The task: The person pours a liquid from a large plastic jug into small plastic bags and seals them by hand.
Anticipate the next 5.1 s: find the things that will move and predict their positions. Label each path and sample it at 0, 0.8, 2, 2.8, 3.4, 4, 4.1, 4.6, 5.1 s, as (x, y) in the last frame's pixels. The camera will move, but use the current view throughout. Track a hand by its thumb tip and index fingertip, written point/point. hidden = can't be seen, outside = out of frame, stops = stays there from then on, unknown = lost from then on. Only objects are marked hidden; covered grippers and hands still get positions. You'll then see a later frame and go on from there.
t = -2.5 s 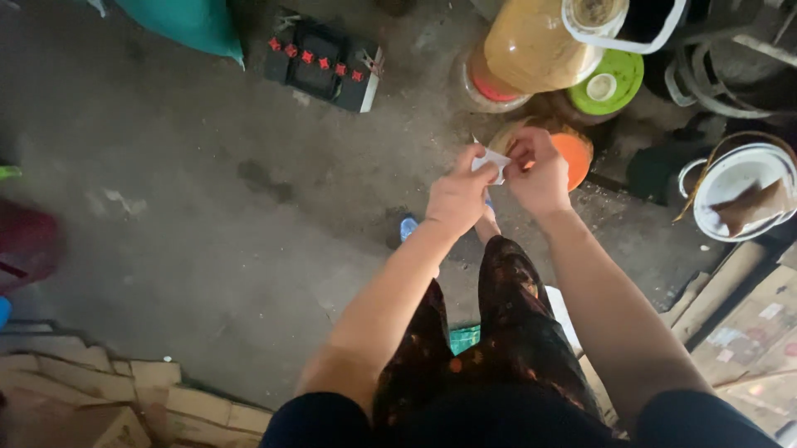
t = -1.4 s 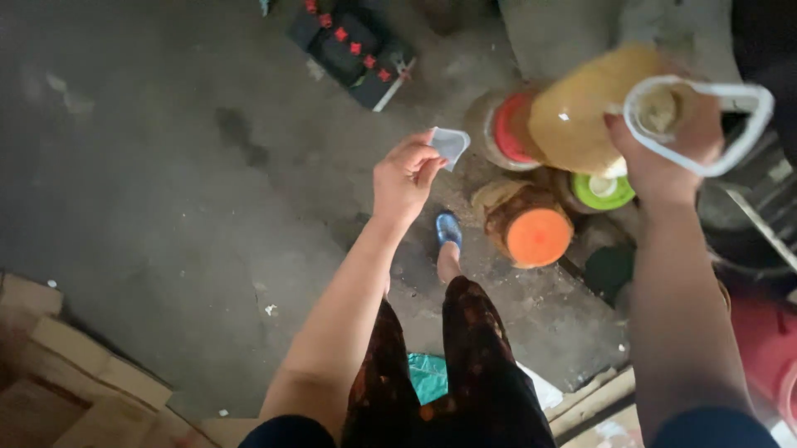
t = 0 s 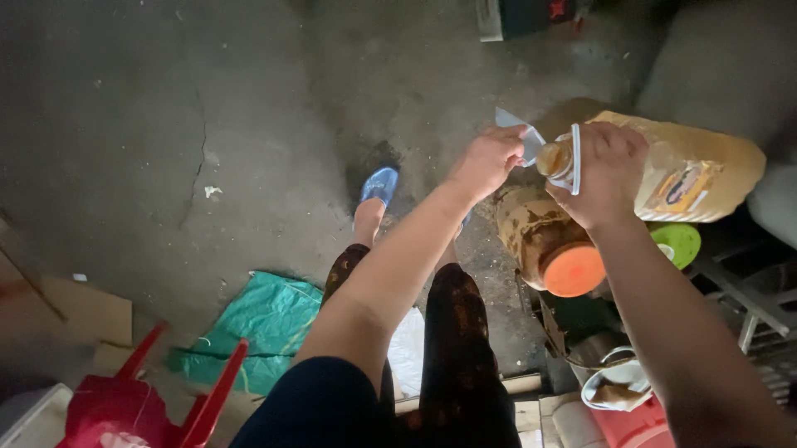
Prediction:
large plastic jug with white handle: (666, 171) (643, 155) (623, 155) (616, 150) (617, 149) (616, 148) (616, 148) (624, 149) (639, 153)
small clear zip bag: (519, 134) (493, 125) (477, 118) (469, 113) (470, 111) (468, 111) (468, 111) (479, 111) (495, 109)
left hand: (520, 157)/(514, 160) (495, 146)/(494, 148) (482, 144)/(489, 141) (482, 140)/(487, 135) (480, 138)/(489, 135) (480, 137)/(485, 126) (478, 137)/(485, 128) (488, 138)/(499, 110) (510, 137)/(519, 115)
right hand: (552, 186)/(575, 131) (528, 164)/(546, 114) (515, 163)/(529, 113) (512, 156)/(523, 111) (511, 154)/(522, 107) (511, 154)/(523, 107) (511, 154)/(523, 107) (518, 156)/(531, 105) (534, 154)/(547, 108)

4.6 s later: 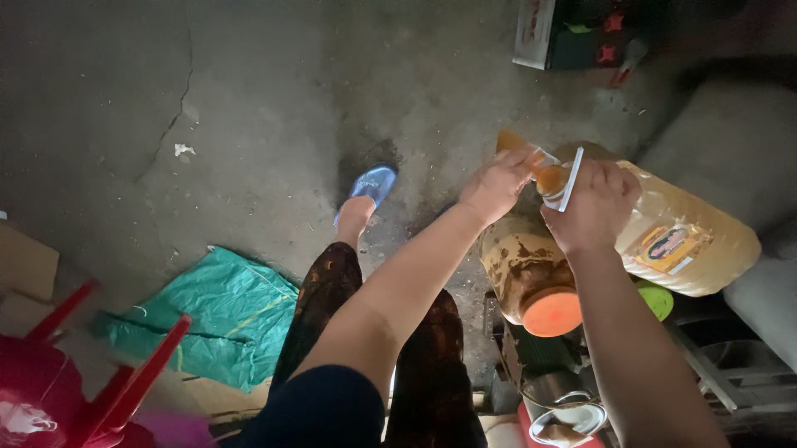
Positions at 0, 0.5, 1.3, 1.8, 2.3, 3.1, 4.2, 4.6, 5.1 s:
large plastic jug with white handle: (663, 229) (670, 233) (671, 230) (676, 233) (740, 277) (650, 277) (543, 197) stops
white jug cap: hidden hidden hidden hidden (636, 317) (636, 317) (641, 318) (618, 301) (570, 230)
small clear zip bag: (519, 149) (537, 152) (539, 156) (544, 162) (673, 254) (702, 330) (737, 321) (732, 312) (710, 284)
left hand: (522, 179)/(541, 154) (545, 185)/(560, 164) (545, 184)/(557, 165) (553, 192)/(561, 179) (658, 274)/(663, 273) (679, 347)/(688, 350) (720, 330)/(731, 330) (714, 319)/(725, 322) (687, 289)/(704, 291)
right hand: (550, 206)/(580, 160) (569, 210)/(598, 169) (569, 211)/(605, 163) (578, 219)/(610, 176) outside outside (729, 347)/(752, 352) (727, 345)/(744, 349) (658, 274)/(688, 274)

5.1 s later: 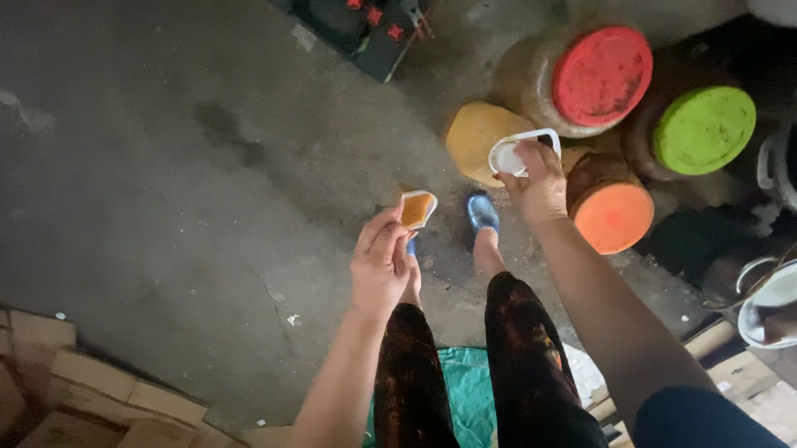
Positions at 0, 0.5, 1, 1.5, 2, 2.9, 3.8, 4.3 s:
small clear zip bag: (416, 209) (411, 215) (408, 208) (416, 194) (475, 224) hidden hidden hidden
left hand: (404, 229)/(404, 225) (404, 235)/(400, 231) (403, 228)/(397, 226) (412, 217)/(406, 211) (468, 251)/(463, 248) unknown
right hand: (500, 176)/(517, 154) (483, 146)/(516, 155) (489, 166)/(511, 141) (481, 162)/(511, 145) (516, 218)/(535, 181) unknown

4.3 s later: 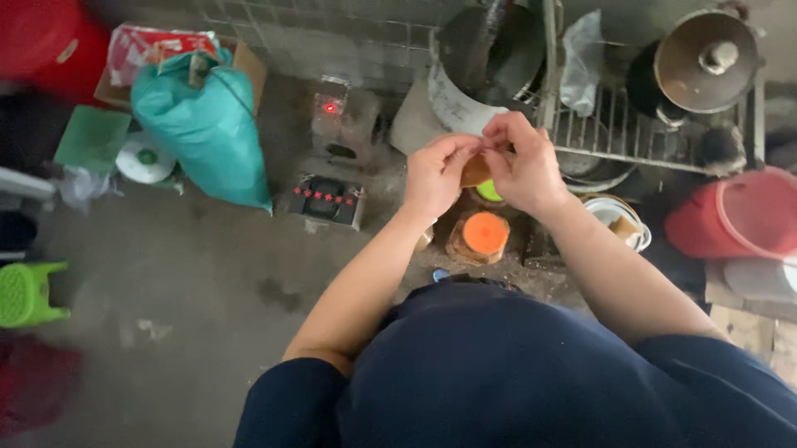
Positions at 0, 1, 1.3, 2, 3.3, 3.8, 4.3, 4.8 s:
small clear zip bag: (476, 168) (593, 244) (631, 275) outside outside outside outside outside
small clear zip bag: (625, 229) (625, 229) (625, 229) (625, 229) (628, 235) outside outside outside
left hand: (472, 148)/(476, 142) (593, 203)/(583, 210) (638, 241)/(630, 245) outside (770, 229)/(754, 208) outside outside outside
right hand: (490, 152)/(491, 133) (586, 249)/(609, 208) (654, 265)/(650, 249) outside outside outside outside outside

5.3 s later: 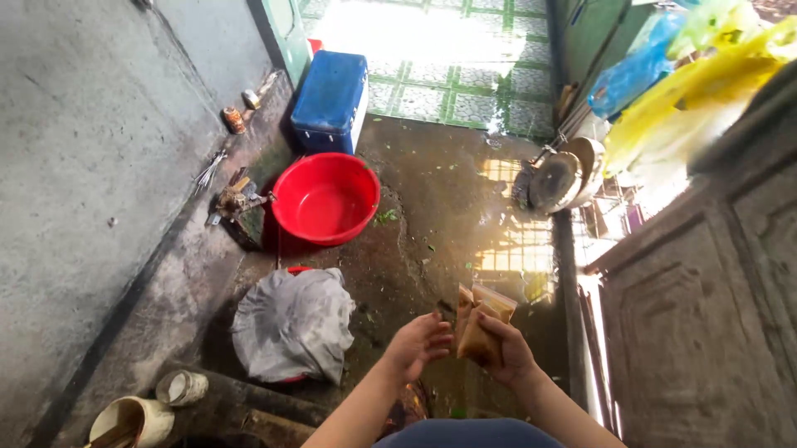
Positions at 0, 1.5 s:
small clear zip bag: (489, 326) outside
small clear zip bag: (464, 317) outside
left hand: (432, 314)/(441, 316) outside
right hand: (481, 317)/(467, 307) outside

